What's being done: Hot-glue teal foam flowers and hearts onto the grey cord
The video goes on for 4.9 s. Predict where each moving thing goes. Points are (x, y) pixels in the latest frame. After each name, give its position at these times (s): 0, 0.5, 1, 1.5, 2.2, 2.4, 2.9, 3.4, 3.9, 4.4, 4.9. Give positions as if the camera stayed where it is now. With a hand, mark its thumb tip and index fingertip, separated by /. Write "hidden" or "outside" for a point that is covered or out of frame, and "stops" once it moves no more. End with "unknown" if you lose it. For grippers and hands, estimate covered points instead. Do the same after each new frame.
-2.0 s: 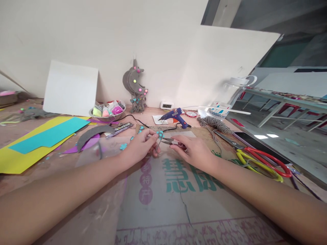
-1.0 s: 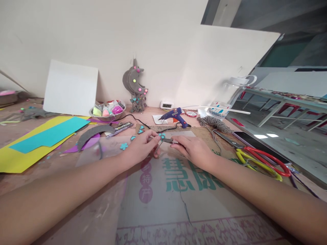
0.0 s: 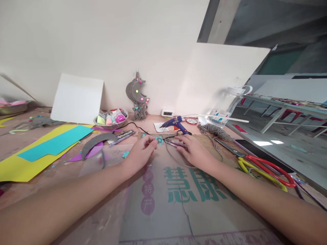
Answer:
teal foam flower: (159, 140) (167, 150) (169, 149) (170, 152) (168, 151) (168, 151) (168, 153) (167, 151) (167, 150) (168, 153) (168, 155)
grey cord: (169, 152) (167, 145) (167, 145) (168, 146) stops
left hand: (158, 140)/(157, 148) (165, 151)/(163, 155) (161, 145)/(166, 148) (165, 152)/(164, 158) (166, 152)/(164, 157) (165, 151)/(164, 157) (165, 152)/(164, 158) (164, 149)/(161, 155) (163, 148)/(163, 154) (164, 151)/(163, 158) (165, 153)/(164, 159)
right hand: (179, 146)/(175, 139) (171, 151)/(170, 156) (174, 149)/(175, 156) (174, 147)/(176, 157) (172, 150)/(173, 157) (172, 149)/(173, 157) (172, 151)/(173, 158) (174, 147)/(179, 156) (172, 149)/(170, 153) (172, 149)/(174, 157) (170, 151)/(170, 156)

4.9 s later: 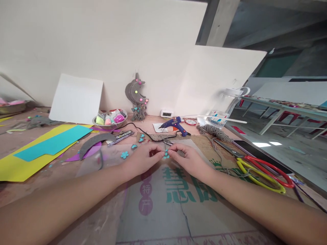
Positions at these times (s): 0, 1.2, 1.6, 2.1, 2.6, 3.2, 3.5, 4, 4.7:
teal foam flower: (166, 154) (166, 152) (167, 152) (167, 152) (166, 153) (167, 154) (166, 153) (160, 145) (163, 150)
grey cord: (166, 148) (166, 147) (167, 148) (166, 148) (166, 148) (166, 148) (166, 148) (168, 154) (168, 153)
left hand: (163, 153)/(162, 159) (163, 151)/(161, 158) (164, 154)/(162, 160) (165, 153)/(163, 157) (164, 152)/(162, 157) (164, 154)/(164, 159) (164, 153)/(163, 158) (159, 144)/(157, 149) (162, 147)/(160, 154)
right hand: (169, 151)/(168, 156) (168, 152)/(168, 156) (171, 149)/(172, 159) (168, 154)/(168, 158) (170, 150)/(170, 158) (170, 149)/(171, 158) (170, 151)/(169, 153) (174, 149)/(176, 149) (176, 145)/(174, 146)

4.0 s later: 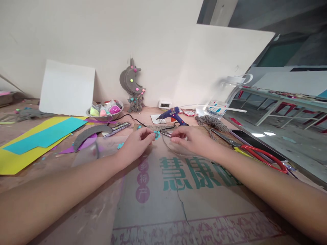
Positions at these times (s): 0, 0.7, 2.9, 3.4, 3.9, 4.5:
teal foam flower: (157, 135) (160, 139) (160, 141) (159, 142) (159, 140) (160, 138)
grey cord: (166, 144) (165, 143) (175, 147) stops
left hand: (156, 134)/(154, 140) (159, 137)/(157, 144) (160, 143)/(156, 144) (159, 144)/(155, 143) unknown

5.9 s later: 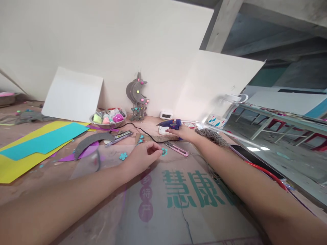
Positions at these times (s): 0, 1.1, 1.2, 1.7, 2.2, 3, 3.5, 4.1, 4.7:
blue hot glue gun: (172, 125) (191, 155) (191, 155) (190, 156) (190, 156) stops
right hand: (169, 131)/(170, 129) (184, 161)/(183, 161) (183, 161)/(185, 163) (182, 162)/(184, 160) (182, 162)/(184, 160) (183, 163)/(185, 161) (183, 162)/(184, 160) (184, 160)/(185, 159) (184, 159)/(185, 157)

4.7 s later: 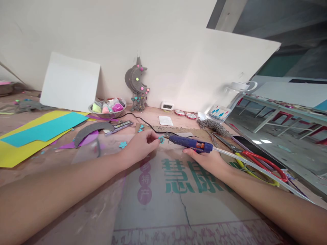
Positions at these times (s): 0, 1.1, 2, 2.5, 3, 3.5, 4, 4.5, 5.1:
blue hot glue gun: (190, 143) (189, 145) (205, 116) (177, 116) (179, 115) (179, 116) (177, 113) (176, 112) (177, 115)
right hand: (185, 148)/(185, 147) (182, 150)/(185, 150) (197, 121)/(192, 130) (175, 120)/(179, 121) (186, 127)/(186, 120) (185, 119)/(186, 119) (181, 115)/(181, 115) (179, 122)/(181, 116) (178, 123)/(181, 123)

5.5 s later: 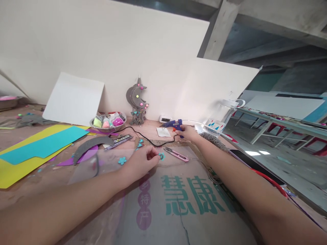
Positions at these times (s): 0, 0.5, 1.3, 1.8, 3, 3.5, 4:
teal foam flower: (161, 157) (161, 157) (161, 157) (161, 155) (161, 157) (165, 166) (166, 167)
grey cord: (177, 164) (177, 164) (177, 164) (177, 164) (168, 166) (171, 163) (172, 163)
left hand: (160, 157)/(157, 159) (160, 157)/(157, 160) (160, 157)/(157, 160) (159, 156)/(157, 159) (160, 158)/(159, 154) (161, 165)/(165, 162) (163, 167)/(166, 166)
right hand: (175, 132)/(177, 133) (176, 137)/(179, 136) (176, 133)/(177, 133) (176, 161)/(173, 157) (175, 168)/(169, 164) (176, 163)/(175, 164) (174, 165)/(171, 159)

